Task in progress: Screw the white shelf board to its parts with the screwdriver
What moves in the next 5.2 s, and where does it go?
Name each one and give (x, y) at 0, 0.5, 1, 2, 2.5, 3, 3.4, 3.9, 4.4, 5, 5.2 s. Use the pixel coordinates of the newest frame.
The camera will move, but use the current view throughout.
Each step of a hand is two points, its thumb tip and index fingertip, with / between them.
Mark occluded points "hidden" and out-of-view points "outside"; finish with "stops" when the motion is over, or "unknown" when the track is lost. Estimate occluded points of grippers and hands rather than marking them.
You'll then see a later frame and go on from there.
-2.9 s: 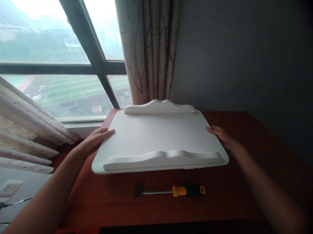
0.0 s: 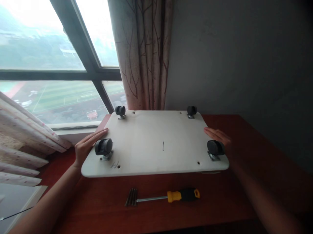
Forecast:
yellow and black screwdriver: (174, 196) (174, 196) (174, 196) (174, 196) (174, 196) (180, 197) (186, 199) (196, 203) (197, 209) (227, 200) (253, 174)
left hand: (106, 143)/(108, 133) (101, 136)/(101, 130) unknown
right hand: (211, 137)/(202, 132) (215, 132)/(210, 128) (211, 135)/(208, 129) (243, 164)/(237, 156) (186, 199)/(179, 188) (193, 202)/(187, 191) (200, 201)/(194, 192) (215, 207)/(208, 196) (218, 217)/(212, 200) (246, 188)/(240, 167) (263, 146)/(260, 124)

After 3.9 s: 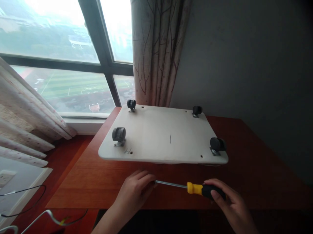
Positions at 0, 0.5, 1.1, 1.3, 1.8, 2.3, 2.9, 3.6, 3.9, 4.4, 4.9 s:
yellow and black screwdriver: (194, 189) (196, 192) (224, 176) (246, 151) (240, 137) (230, 140) (225, 141) (222, 143) (221, 144) (222, 147) (223, 143)
long metal screw: hidden hidden hidden hidden (205, 153) (202, 155) (206, 158) (203, 160) stops
left hand: (153, 181)/(155, 183) (154, 184)/(156, 185) (185, 180)/(184, 181) (203, 163)/(201, 164) (207, 155)/(207, 155) (204, 156)/(203, 157) (181, 185)/(187, 177) (176, 190)/(183, 184) (176, 188)/(185, 168) stops
right hand: (211, 192)/(205, 184) (213, 198)/(209, 185) (240, 166)/(237, 153) (257, 131)/(257, 117) (239, 114)/(240, 108) (229, 121)/(230, 119) (226, 128)/(227, 114) (229, 131)/(224, 122) (227, 130)/(228, 125) (233, 131)/(226, 123) (232, 130)/(228, 117)

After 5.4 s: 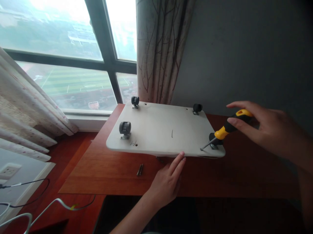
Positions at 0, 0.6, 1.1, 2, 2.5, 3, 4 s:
yellow and black screwdriver: (221, 133) (222, 134) (235, 139) (215, 154) (211, 159) (210, 159) (200, 92)
long metal screw: (158, 160) (158, 160) (158, 160) (166, 167) (172, 172) (174, 174) (188, 109)
left hand: (177, 177)/(185, 159) (177, 178)/(186, 159) (172, 178)/(182, 168) (163, 168)/(167, 168) (173, 176)/(174, 174) (177, 177)/(179, 175) (187, 110)/(190, 109)
right hand: (230, 120)/(229, 109) (224, 119)/(234, 116) (252, 122)/(256, 118) (231, 137)/(229, 137) (230, 140)/(227, 145) (226, 142)/(226, 146) (200, 76)/(201, 73)

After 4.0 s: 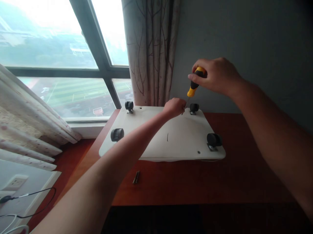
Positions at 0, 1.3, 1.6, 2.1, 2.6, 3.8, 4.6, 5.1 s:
left hand: (183, 111)/(185, 110) (169, 148)/(170, 145) (157, 171)/(166, 156) (156, 171)/(165, 156) (156, 173)/(164, 155) stops
right hand: (189, 76)/(191, 72) (191, 77)/(196, 77) (192, 78)/(196, 78) (188, 80)/(193, 78) (187, 82)/(191, 79) (188, 83)/(193, 78) (190, 83)/(190, 79) (190, 82)/(196, 80)

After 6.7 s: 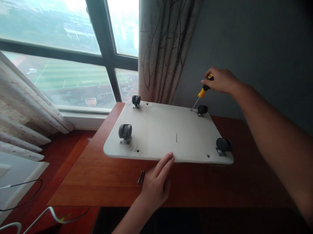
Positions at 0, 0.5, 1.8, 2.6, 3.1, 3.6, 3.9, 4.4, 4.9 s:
yellow and black screwdriver: (202, 93) (203, 94) (203, 93) (202, 94) (202, 93) (203, 95) (209, 137) (183, 176) (130, 177)
left hand: (164, 176)/(174, 158) (164, 176)/(174, 158) (164, 176)/(175, 159) (164, 176)/(175, 159) (164, 177)/(175, 159) (165, 177)/(174, 160) (151, 181)/(160, 168) (144, 184)/(148, 175) (140, 181)/(137, 171)
right hand: (202, 83)/(205, 79) (203, 84)/(208, 77) (203, 81)/(211, 79) (205, 83)/(204, 78) (201, 82)/(210, 81) (209, 81)/(214, 76) (231, 116)/(230, 106) (191, 171)/(191, 154) (155, 187)/(152, 171)

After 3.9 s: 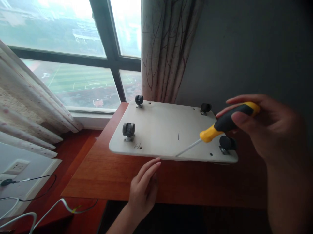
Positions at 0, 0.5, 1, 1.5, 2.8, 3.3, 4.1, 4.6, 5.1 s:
yellow and black screwdriver: (209, 134) (183, 171) (133, 171) (116, 170) (120, 171) (115, 168) (122, 136) (130, 133) (137, 123)
long metal screw: (146, 174) (146, 174) (146, 174) (146, 175) (139, 147) (141, 147) (150, 148) (150, 148) (152, 149)
left hand: (154, 177)/(162, 165) (147, 180)/(151, 171) (142, 176)/(140, 166) (122, 168)/(115, 157) (124, 171)/(119, 158) (117, 166)/(109, 154) (121, 129)/(106, 114) (130, 128)/(119, 111) (131, 110)/(132, 105)
right hand: (231, 112)/(230, 102) (191, 167)/(191, 151) (156, 181)/(153, 166) (147, 181)/(145, 178) (138, 145)/(136, 145) (153, 152)/(149, 150) (185, 173)/(179, 170) stops

